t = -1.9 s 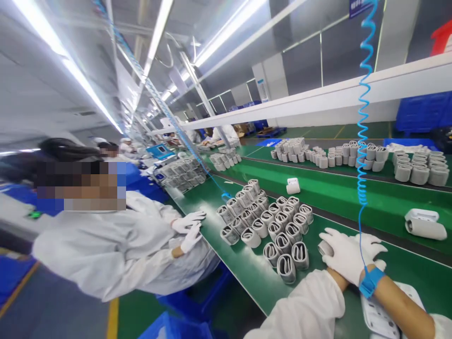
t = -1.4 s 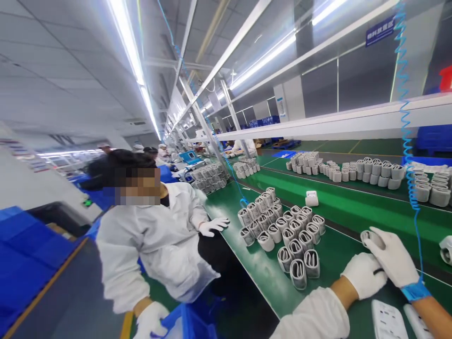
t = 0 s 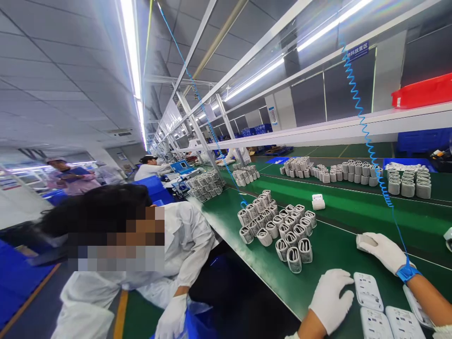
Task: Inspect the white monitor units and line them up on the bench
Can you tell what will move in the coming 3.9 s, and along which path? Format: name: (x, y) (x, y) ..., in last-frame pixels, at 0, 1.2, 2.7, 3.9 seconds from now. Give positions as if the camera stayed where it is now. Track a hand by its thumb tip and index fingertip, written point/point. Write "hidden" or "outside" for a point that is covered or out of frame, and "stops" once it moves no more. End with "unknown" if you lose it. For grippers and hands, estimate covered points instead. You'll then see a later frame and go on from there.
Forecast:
cluster of gray rolled cuffs: (291, 227) (291, 227) (309, 236) (307, 232)
left hand: (351, 297)/(355, 283) (310, 261)/(320, 251) (313, 234)/(310, 224) (298, 250)/(301, 239)

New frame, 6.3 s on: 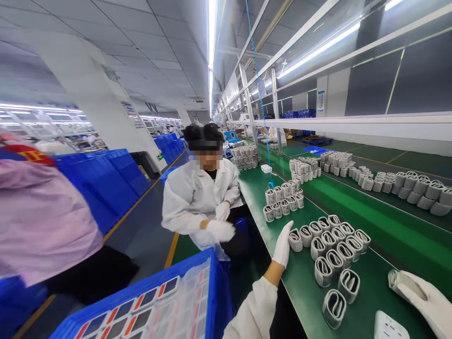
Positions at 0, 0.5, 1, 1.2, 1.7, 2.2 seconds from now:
cluster of gray rolled cuffs: (332, 243) (333, 242) (336, 248) (337, 250) (340, 254) (342, 254)
left hand: (287, 225)/(293, 221) (309, 221)/(314, 220) (312, 233)/(320, 228) unknown

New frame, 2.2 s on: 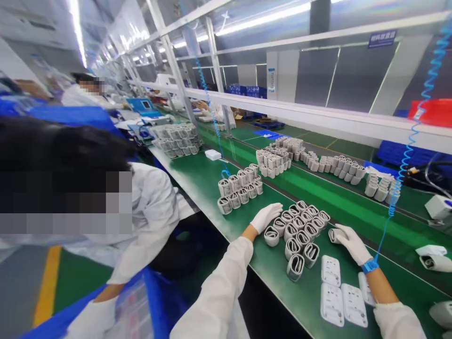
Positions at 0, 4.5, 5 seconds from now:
stacked bundle of gray cuffs: (273, 161) (284, 181) (283, 184)
left hand: (274, 203)/(280, 204) (270, 169)/(275, 172) (267, 176)/(269, 176)

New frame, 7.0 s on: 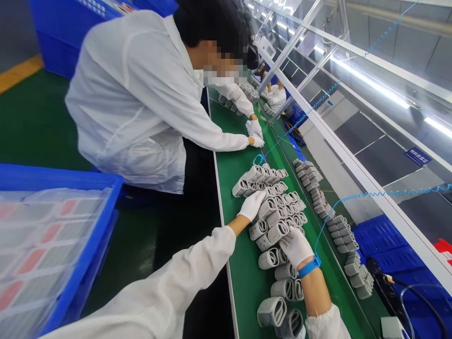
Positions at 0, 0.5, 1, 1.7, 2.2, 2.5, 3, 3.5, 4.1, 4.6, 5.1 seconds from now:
gray rolled cuff: hidden hidden (319, 304) (306, 302) (302, 300) (308, 304) outside stops
gray rolled cuff: (272, 312) (272, 312) (272, 312) (272, 312) (272, 312) (272, 312) (272, 312) (272, 312) (268, 295) (265, 283) (263, 276)
left hand: (264, 192)/(266, 197) (261, 194)/(263, 192) (252, 204)/(256, 199) outside outside outside outside outside (260, 326)/(269, 323) (260, 290)/(276, 296) (277, 322)/(294, 323)

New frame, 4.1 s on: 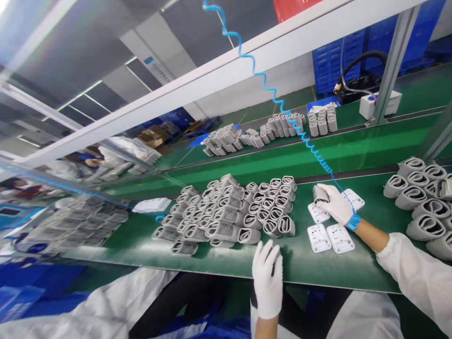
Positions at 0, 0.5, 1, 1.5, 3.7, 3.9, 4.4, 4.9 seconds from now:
gray rolled cuff: (321, 194) (321, 194) (321, 194) (322, 194) (328, 186) (327, 187) (326, 188) (324, 191)
white monitor unit: (319, 212) (319, 212) (319, 212) (319, 212) (316, 200) (313, 192) (307, 187) (305, 190)
gray rolled cuff: (266, 242) (260, 240) stops
gray rolled cuff: (286, 226) (286, 226) (286, 226) (295, 238) (273, 225) stops
left hand: (276, 257)/(279, 248) (257, 250)/(267, 236) (271, 251)/(274, 239) (294, 246)/(302, 239) (321, 209)/(314, 189) (317, 199)/(309, 183) (307, 189)/(305, 188) (316, 192)/(308, 182)
right hand: (318, 201)/(317, 185) (318, 201)/(317, 185) (318, 201)/(316, 185) (317, 201)/(316, 185) (323, 181)/(325, 174) (322, 183)/(323, 177) (326, 182)/(322, 178) (322, 184)/(318, 180)

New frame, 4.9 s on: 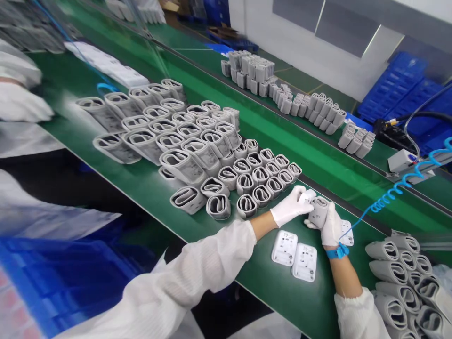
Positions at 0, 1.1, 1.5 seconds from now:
left hand: (315, 210)/(311, 192) (299, 185)/(310, 192) (305, 193)/(311, 193)
right hand: (324, 205)/(318, 197) (315, 211)/(313, 196) (315, 211)/(313, 197)

